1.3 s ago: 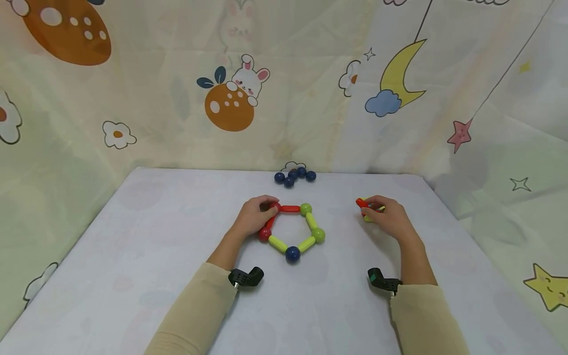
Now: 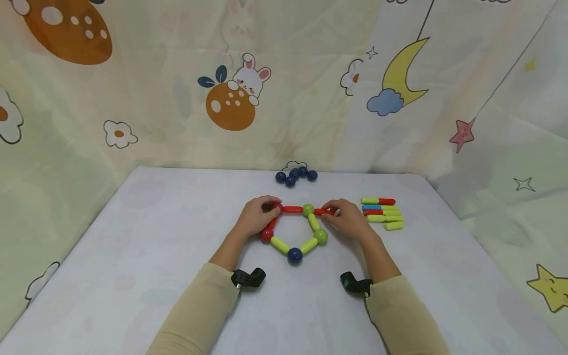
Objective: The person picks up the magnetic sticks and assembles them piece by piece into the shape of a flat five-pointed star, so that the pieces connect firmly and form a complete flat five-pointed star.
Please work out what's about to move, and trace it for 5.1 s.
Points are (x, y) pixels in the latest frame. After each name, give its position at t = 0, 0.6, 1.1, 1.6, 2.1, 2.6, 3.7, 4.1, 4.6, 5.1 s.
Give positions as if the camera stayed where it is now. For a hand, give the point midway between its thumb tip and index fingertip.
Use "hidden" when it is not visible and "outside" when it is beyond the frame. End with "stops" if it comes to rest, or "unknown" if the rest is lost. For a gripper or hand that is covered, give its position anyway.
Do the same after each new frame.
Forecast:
yellow-green magnetic stick: (395, 226) (395, 226) (395, 226) (395, 226) (395, 226) (394, 226) (389, 231) (379, 228) (364, 218) (346, 218)
right hand: (324, 214) (335, 211) (353, 206) (372, 206) (396, 216) (397, 229) (391, 235) (379, 231) (363, 221) (346, 220)

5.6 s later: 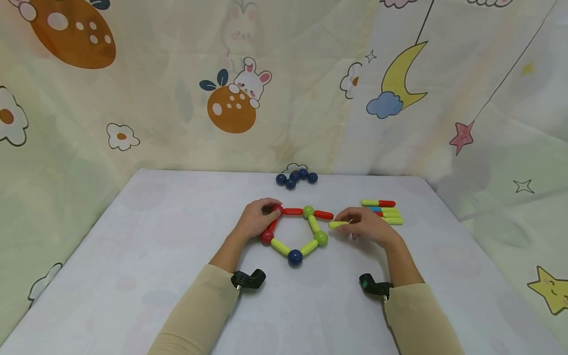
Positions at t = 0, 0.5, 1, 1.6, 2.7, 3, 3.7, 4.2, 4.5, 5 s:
right hand: (338, 226) (335, 229) (337, 225) (337, 219) (324, 179) (320, 174) (318, 174) (315, 179) (316, 176) (320, 174)

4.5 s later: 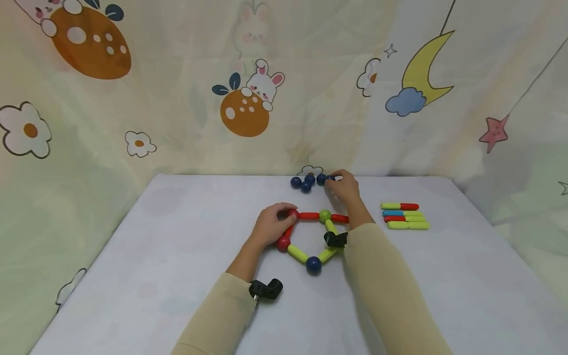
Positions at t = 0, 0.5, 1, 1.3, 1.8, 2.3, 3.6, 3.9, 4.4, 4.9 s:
dark blue magnetic ball: (330, 179) (333, 179) (338, 179) (342, 184) (354, 195) (368, 213) (359, 221) stops
dark blue magnetic ball: (321, 179) (325, 182) (332, 186) stops
right hand: (332, 179) (336, 176) (340, 176) (345, 182) (356, 192) (369, 211) (364, 220) stops

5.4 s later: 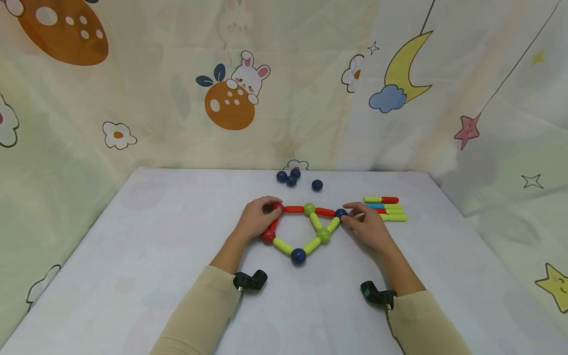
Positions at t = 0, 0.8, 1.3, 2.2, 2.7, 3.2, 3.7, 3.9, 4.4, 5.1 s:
pentagon frame of magnetic sticks and balls: (296, 231) (297, 234) (300, 235) (304, 240) stops
red magnetic stick: (326, 212) (318, 209) (314, 206) (296, 207) stops
yellow-green magnetic stick: (334, 225) (329, 220) (327, 214) (312, 209) stops
dark blue magnetic ball: (341, 214) (333, 208) (328, 202) (304, 198) stops
yellow-green magnetic stick: (380, 217) (380, 217) (380, 217) (380, 217) (380, 217) (379, 217) (378, 217) (379, 221) (372, 212) (342, 217)
left hand: (283, 207) (281, 212) (280, 212) (290, 215) stops
right hand: (346, 213) (333, 222) (329, 224) (325, 219) (327, 218) (364, 211) (384, 218) (380, 222) (373, 215) (341, 219)

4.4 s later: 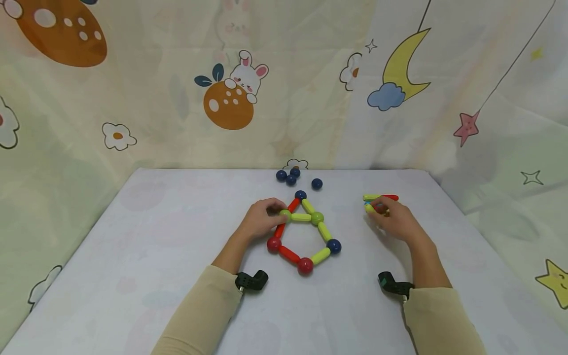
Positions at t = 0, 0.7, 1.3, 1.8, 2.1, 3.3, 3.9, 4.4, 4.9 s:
yellow-green magnetic stick: (372, 210) (341, 215) (333, 219) stops
yellow-green magnetic stick: (392, 215) (391, 217) (391, 217) hidden hidden (384, 221) (377, 209) (367, 216) (353, 232)
right hand: (372, 213) (341, 217) (334, 222) (358, 209) (371, 205) (389, 223) (381, 211) (371, 217) (359, 233)

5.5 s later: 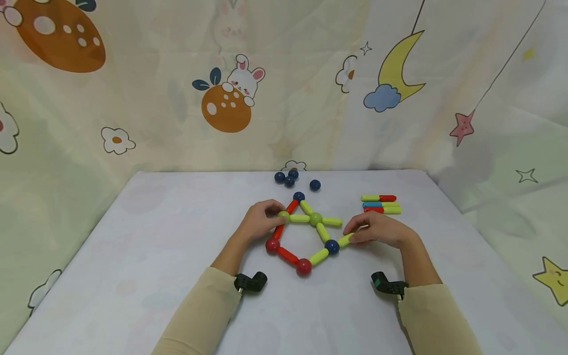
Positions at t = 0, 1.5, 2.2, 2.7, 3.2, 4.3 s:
dark blue magnetic ball: (315, 185) (315, 185) (315, 185) (315, 185) (315, 186) (329, 182)
right hand: (351, 239) (344, 231) (340, 199) (321, 184) (314, 185) (330, 179)

